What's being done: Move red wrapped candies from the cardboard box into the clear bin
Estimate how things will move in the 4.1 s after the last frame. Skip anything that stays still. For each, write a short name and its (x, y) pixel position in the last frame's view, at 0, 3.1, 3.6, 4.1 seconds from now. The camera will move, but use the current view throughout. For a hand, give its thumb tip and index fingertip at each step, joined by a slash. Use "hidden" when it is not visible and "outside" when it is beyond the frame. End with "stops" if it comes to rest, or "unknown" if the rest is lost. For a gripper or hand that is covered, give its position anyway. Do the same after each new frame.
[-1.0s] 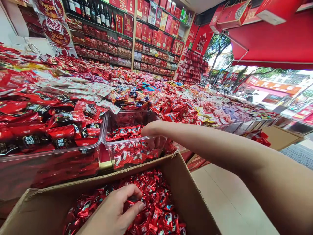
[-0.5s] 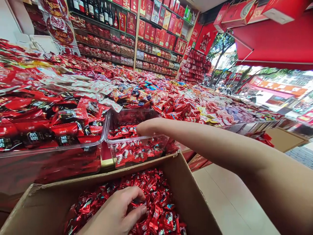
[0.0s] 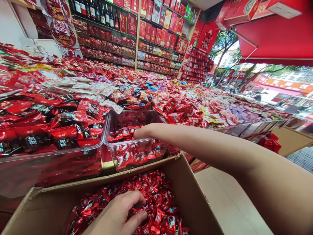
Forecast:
right hand: (140, 153)/(142, 150) (116, 125)/(118, 123) unknown

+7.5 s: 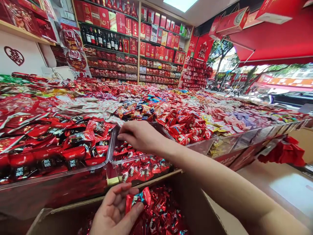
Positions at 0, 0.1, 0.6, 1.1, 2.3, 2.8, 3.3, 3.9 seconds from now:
red wrapped candy with blue patch: (138, 199) (137, 197) (146, 198) (146, 200) hidden hidden hidden hidden
red wrapped candy with blue patch: hidden hidden hidden hidden hidden hidden (152, 221) (150, 205)
left hand: (143, 200)/(130, 187) (141, 200)/(129, 184) (147, 199)/(145, 188) (149, 202)/(146, 197) unknown
right hand: (121, 141)/(121, 142) (126, 153)/(132, 159) (153, 198)/(154, 196) (152, 208)/(154, 198) (146, 151)/(147, 154) (126, 167)/(134, 168) (150, 210)/(148, 209) (151, 206)/(148, 199)

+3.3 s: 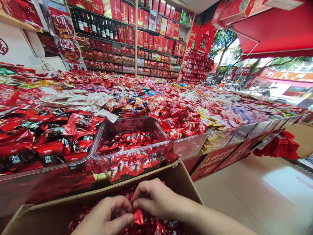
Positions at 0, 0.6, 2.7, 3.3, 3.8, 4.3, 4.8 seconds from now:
red wrapped candy with blue patch: (138, 216) (134, 201) (126, 199) hidden hidden hidden hidden
left hand: (133, 213)/(131, 221) (137, 207)/(129, 198) (128, 207)/(136, 191) unknown
right hand: (136, 206)/(134, 205) (134, 203)/(134, 195) (136, 210)/(141, 210) (145, 136)/(142, 136) unknown

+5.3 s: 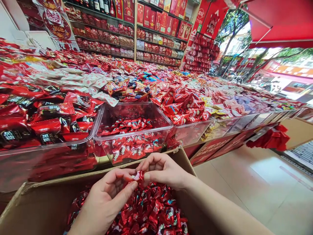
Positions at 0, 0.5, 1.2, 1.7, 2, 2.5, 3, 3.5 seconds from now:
left hand: (136, 182)/(132, 180) (137, 182)/(129, 182) (145, 219)/(151, 221) unknown
right hand: (145, 180)/(145, 170) (141, 179)/(143, 172) (116, 125)/(132, 134) (106, 154)/(122, 155) (138, 223)/(143, 216) (144, 183)/(143, 181) (144, 180)/(142, 169) (143, 176)/(145, 175)

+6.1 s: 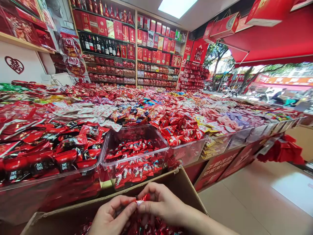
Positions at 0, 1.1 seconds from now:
red wrapped candy with white print: (141, 200) (134, 201)
left hand: (139, 200)/(138, 201) (135, 203)/(131, 187)

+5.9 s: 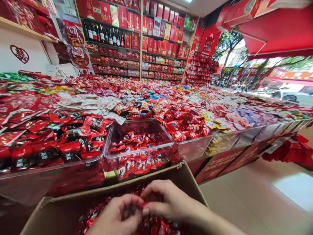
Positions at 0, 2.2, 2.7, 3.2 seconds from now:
right hand: (142, 215)/(140, 200) (136, 140)/(139, 138) (118, 130)/(123, 132) (138, 221)/(141, 200)

